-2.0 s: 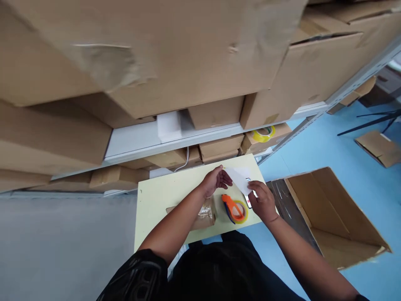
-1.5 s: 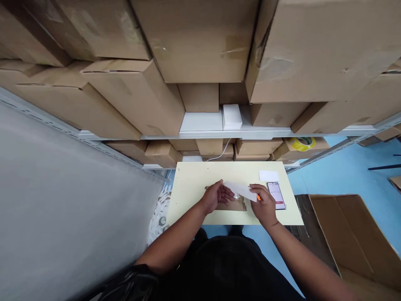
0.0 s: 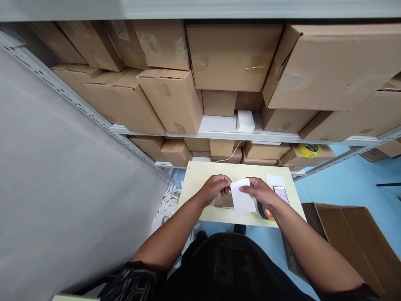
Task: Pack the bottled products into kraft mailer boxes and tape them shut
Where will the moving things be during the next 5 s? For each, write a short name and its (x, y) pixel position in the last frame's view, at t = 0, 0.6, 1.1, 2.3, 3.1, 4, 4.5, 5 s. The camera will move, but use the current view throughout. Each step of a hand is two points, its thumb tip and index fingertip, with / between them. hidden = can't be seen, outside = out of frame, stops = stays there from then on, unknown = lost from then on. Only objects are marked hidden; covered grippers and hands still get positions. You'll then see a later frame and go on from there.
white shipping label: (242, 197) (246, 197) (246, 197) (231, 181) (228, 176) (219, 181) (227, 179) (228, 188)
label backing paper: hidden hidden hidden hidden (207, 183) (135, 204) hidden hidden
left hand: (232, 183)/(231, 186) (231, 185)/(231, 189) (231, 184)/(231, 189) (232, 181)/(232, 185) (197, 189)/(197, 191) (147, 206)/(147, 207) (157, 193)/(156, 192) (200, 184)/(199, 188)
right hand: (239, 189)/(239, 187) (238, 187)/(236, 186) (238, 187)/(235, 186) (234, 181)/(233, 184) (242, 174)/(242, 176) (227, 179)/(228, 181) (237, 180)/(237, 182) (235, 186)/(235, 187)

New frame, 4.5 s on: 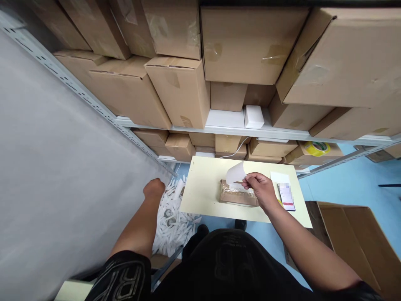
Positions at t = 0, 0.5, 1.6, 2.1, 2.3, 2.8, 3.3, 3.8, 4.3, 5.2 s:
white shipping label: (236, 175) (236, 184) (240, 188) (241, 187) (241, 186) (241, 185) (241, 188) (239, 190) (241, 189) (241, 187)
left hand: (162, 186)/(161, 185) (205, 179)/(205, 184) (231, 188)/(232, 187) (229, 185)/(230, 183) (230, 185)/(230, 182) (231, 185)/(231, 181) (230, 188)/(230, 184) (230, 190)/(230, 183) (231, 193)/(232, 185) (229, 193)/(225, 185)
right hand: (246, 176)/(245, 179) (243, 182)/(243, 183) (252, 185)/(247, 184) (253, 184)/(249, 182) (253, 184)/(249, 181) (253, 181)/(250, 179) (253, 184)/(249, 182) (251, 186)/(246, 181) (250, 192)/(250, 184) (257, 191)/(255, 188)

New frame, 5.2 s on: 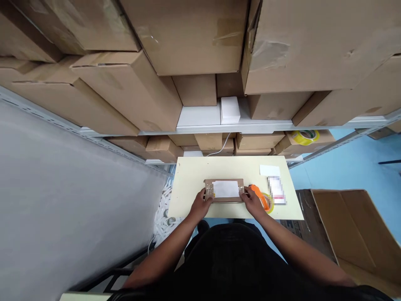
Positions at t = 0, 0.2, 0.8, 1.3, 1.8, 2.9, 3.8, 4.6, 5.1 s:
white shipping label: (226, 189) (227, 182) (258, 165) (351, 188) outside hidden hidden hidden hidden
taped kraft mailer box: (224, 191) (231, 184) (263, 164) outside outside hidden hidden hidden hidden
left hand: (212, 196)/(209, 187) (213, 190)/(210, 183) (237, 166)/(236, 159) (324, 174)/(320, 167) outside (350, 208)/(341, 206) outside outside outside
right hand: (242, 192)/(241, 188) (246, 186)/(243, 181) (284, 172)/(277, 170) (400, 218)/(372, 207) outside outside/(389, 226) (203, 247)/(205, 239) outside outside

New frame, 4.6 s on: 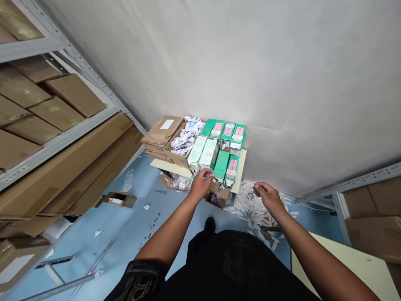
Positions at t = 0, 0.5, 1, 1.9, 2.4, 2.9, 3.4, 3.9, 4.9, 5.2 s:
green product carton: (209, 152) (205, 151) (206, 150) (268, 183) outside outside outside outside outside outside
left hand: (212, 175)/(211, 171) (202, 163)/(200, 157) (201, 160)/(203, 157) (251, 194)/(259, 185) outside outside outside outside outside outside
right hand: (256, 185)/(253, 186) (209, 160)/(211, 162) (207, 156)/(209, 158) (276, 195)/(268, 192) outside outside outside outside outside outside

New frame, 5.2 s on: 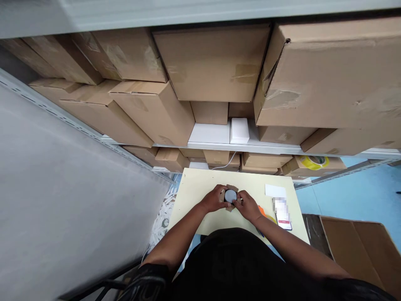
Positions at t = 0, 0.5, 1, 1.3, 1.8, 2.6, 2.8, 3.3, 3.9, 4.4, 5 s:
green product carton: (231, 199) (227, 204) (228, 204) (229, 204) (231, 200) (227, 213) (227, 213) (227, 213) (227, 213) (227, 213) hidden
pale blue bottle: (231, 196) (227, 200) (229, 199) (234, 194) (248, 183) (230, 191) (225, 194) (216, 198) (213, 217) (214, 212) (206, 209)
left hand: (230, 207)/(228, 188) (228, 214)/(228, 187) (229, 213)/(230, 188) (230, 211)/(228, 185) (228, 207)/(225, 189) (231, 198)/(230, 181) (228, 204)/(221, 184) (221, 207)/(215, 189) (205, 209)/(223, 208) (196, 219)/(215, 216) (196, 226)/(215, 219)
right hand: (235, 201)/(236, 199) (230, 203)/(224, 198) (233, 207)/(226, 195) (238, 199)/(236, 185) (269, 181)/(264, 175) (230, 213)/(232, 198) (224, 216)/(232, 200) (216, 223)/(226, 210) (222, 204)/(214, 196) (226, 203)/(210, 194) (215, 205)/(212, 193)

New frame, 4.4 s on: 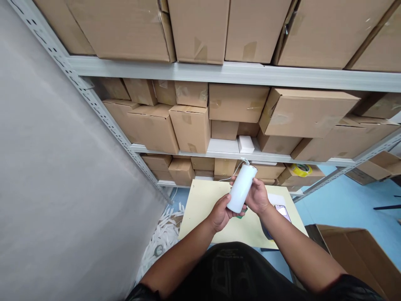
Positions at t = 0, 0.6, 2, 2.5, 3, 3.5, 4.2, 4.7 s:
green product carton: (240, 216) hidden hidden hidden (242, 208) stops
pale blue bottle: (242, 188) (236, 187) (248, 191) (255, 187) (253, 184) (249, 190) (251, 193) (253, 191)
right hand: (253, 177)/(237, 177) (244, 181)/(238, 178) (257, 174)/(252, 171) (262, 175)/(263, 171) (259, 177)/(263, 171) (249, 191)/(254, 179) (249, 197)/(256, 184) (252, 193)/(258, 180)

